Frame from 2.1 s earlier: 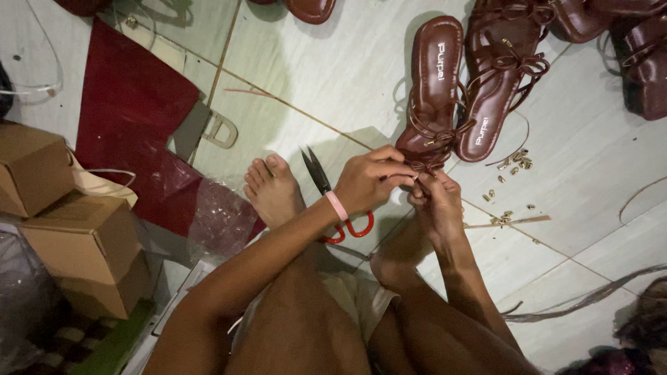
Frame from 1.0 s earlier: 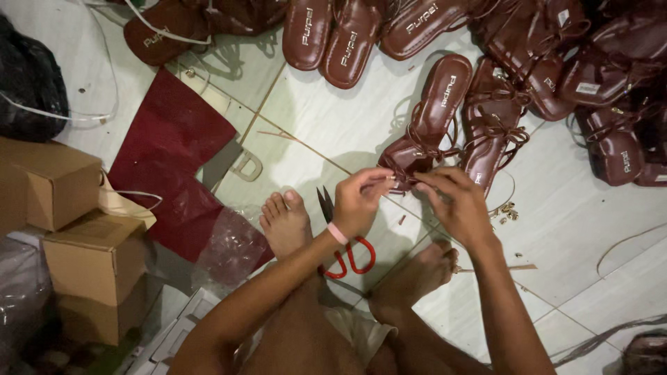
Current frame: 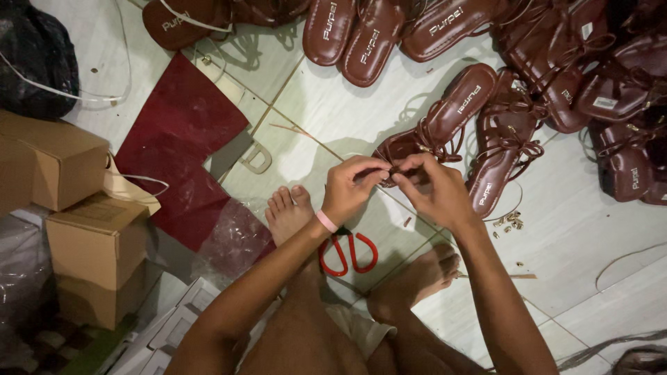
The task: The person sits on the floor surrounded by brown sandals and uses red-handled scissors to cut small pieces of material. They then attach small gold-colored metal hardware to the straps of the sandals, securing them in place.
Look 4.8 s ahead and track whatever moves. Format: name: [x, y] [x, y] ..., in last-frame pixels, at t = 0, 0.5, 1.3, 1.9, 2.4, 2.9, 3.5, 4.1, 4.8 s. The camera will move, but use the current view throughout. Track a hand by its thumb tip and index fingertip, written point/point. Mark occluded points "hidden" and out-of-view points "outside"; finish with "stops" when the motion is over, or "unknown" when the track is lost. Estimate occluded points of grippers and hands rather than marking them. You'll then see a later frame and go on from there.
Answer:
brown strappy sandal: [438, 123] [441, 122] [444, 119] [445, 121] [445, 121] [450, 121] [452, 123] stops
left hand: [383, 174]/[385, 165] [383, 172]/[387, 165] [385, 173]/[389, 166] [384, 176]/[387, 170] [389, 177]/[391, 173] [394, 183]/[395, 178] [394, 180]/[398, 174] [399, 185]/[404, 180] [398, 186]/[403, 181]
right hand: [396, 180]/[406, 164] [394, 180]/[398, 166] [394, 178]/[400, 168] [398, 178]/[400, 169] [399, 180]/[401, 171] [402, 182]/[412, 163] [408, 188]/[416, 168] [418, 188]/[425, 166] [416, 186]/[423, 168]

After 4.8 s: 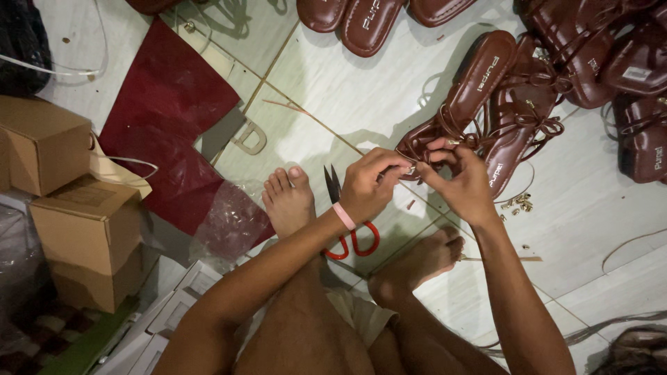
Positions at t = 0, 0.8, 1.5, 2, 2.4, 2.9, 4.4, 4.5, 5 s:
brown strappy sandal: [463, 102] [461, 100] [460, 102] [461, 103] [457, 103] [450, 113] [435, 121] [427, 110] [424, 164]
small clear glue tube: hidden [398, 164] [402, 167] [405, 169] [400, 170] hidden [362, 142] [365, 142] [380, 143]
left hand: [401, 168]/[405, 163] [399, 165]/[400, 158] [405, 172]/[405, 165] [413, 176]/[411, 162] [413, 172]/[409, 161] [396, 167]/[402, 158] [373, 149]/[368, 120] [351, 128]/[343, 100] [392, 151]/[390, 118]
right hand: [420, 167]/[427, 148] [416, 175]/[424, 143] [419, 175]/[424, 156] [437, 176]/[439, 163] [440, 174]/[433, 162] [429, 172]/[416, 155] [482, 106]/[448, 65] [466, 106]/[454, 62] [402, 212]/[445, 196]

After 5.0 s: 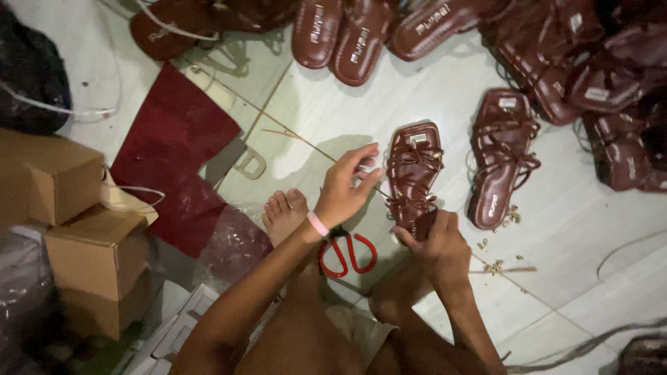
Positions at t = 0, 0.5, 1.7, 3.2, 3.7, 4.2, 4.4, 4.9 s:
brown strappy sandal: [414, 184] [421, 196] [423, 198] [421, 188] [421, 188] [423, 192] stops
small clear glue tube: [369, 168] hidden hidden [394, 155] [396, 158] hidden hidden hidden
left hand: [381, 174]/[377, 144] [415, 182]/[415, 166] [416, 193]/[412, 174] [397, 162]/[400, 147] [396, 158]/[407, 153] stops
right hand: [396, 231]/[435, 214] [442, 189]/[455, 175] [438, 181]/[438, 173] [454, 176]/[457, 162] [447, 166]/[443, 150] [433, 162]/[430, 151] stops

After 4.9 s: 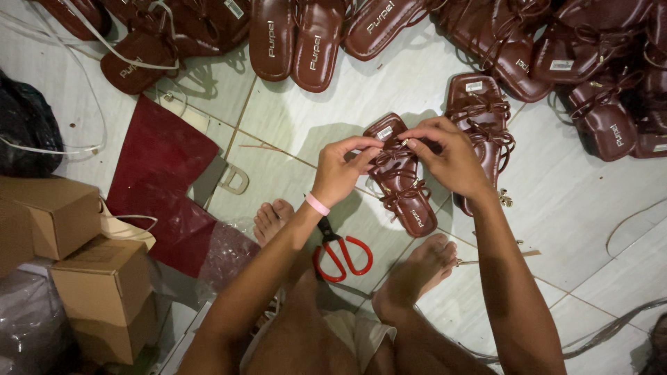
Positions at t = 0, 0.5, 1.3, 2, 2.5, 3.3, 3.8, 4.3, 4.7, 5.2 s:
brown strappy sandal: [401, 176] [401, 176] [396, 174] [404, 166] [413, 149] [428, 152] stops
red-handled scissors: [332, 237] [332, 237] [332, 237] [332, 237] [332, 237] [332, 237] [349, 227] [403, 208] [393, 221] [384, 220]
small clear glue tube: hidden hidden hidden [376, 141] hidden hidden [312, 183] [344, 182] [357, 181] [354, 182]
left hand: [375, 149]/[381, 144] [370, 149]/[377, 139] [378, 149]/[378, 142] [377, 144]/[383, 134] [381, 151]/[379, 115] [263, 151]/[266, 147] [324, 178]/[324, 167] [347, 183]/[349, 177] [358, 179]/[356, 174] [355, 180]/[355, 175]
right hand: [408, 145]/[402, 135] [412, 143]/[407, 127] [389, 161]/[390, 138] [419, 208]/[440, 180] [416, 197]/[458, 168] [463, 208]/[476, 200] [351, 251]/[354, 230] [397, 233]/[410, 212] [383, 249]/[386, 235] [381, 241]/[385, 235]

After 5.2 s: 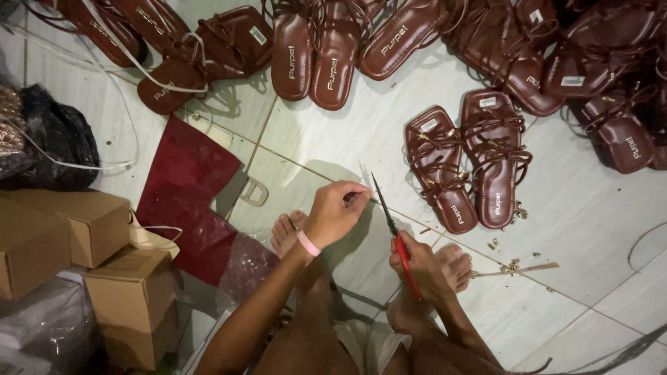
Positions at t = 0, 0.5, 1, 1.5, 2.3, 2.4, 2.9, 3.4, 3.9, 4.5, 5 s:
left hand: [367, 195]/[367, 190] [366, 194]/[366, 191] [365, 196]/[366, 192] [364, 198]/[369, 192] [359, 193]/[360, 187] [359, 193]/[360, 189] [363, 195]/[364, 193] [363, 195]/[364, 192] [360, 196]/[361, 190] [364, 197]/[355, 191] [362, 196]/[352, 196]

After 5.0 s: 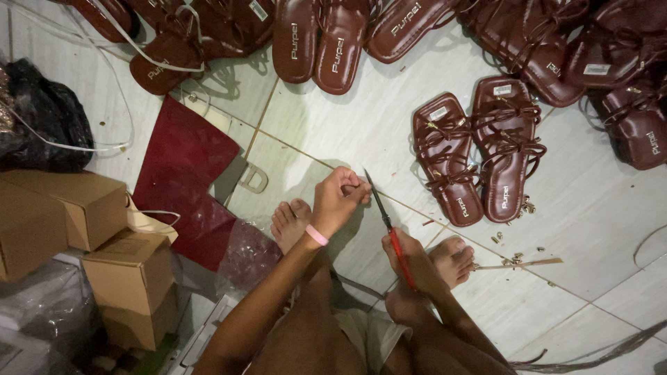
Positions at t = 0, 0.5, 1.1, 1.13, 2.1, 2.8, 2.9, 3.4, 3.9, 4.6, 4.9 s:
red-handled scissors: [390, 228] [400, 228] [374, 220] [375, 221] [378, 214] stops
small clear glue tube: [363, 185] [364, 181] [349, 149] [356, 147] [379, 192] [378, 163] [377, 164] [381, 170] [400, 192] [425, 223] [424, 222]
left hand: [366, 185]/[356, 184] [361, 181]/[358, 173] [356, 146]/[353, 130] [361, 150]/[358, 132] [389, 199]/[391, 184] [385, 168]/[385, 160] [384, 168]/[385, 160] [387, 170]/[388, 164] [422, 220]/[433, 212] [413, 232]/[422, 224] [422, 229]/[424, 221]
right hand: [384, 243]/[392, 237] [391, 243]/[401, 234] [380, 244]/[393, 220] [384, 244]/[393, 223] [414, 178]/[422, 171] [415, 189]/[416, 181] [411, 191]/[415, 180] [404, 177]/[409, 169] [415, 210]/[408, 204] [428, 219]/[420, 226] [427, 225]/[422, 220]

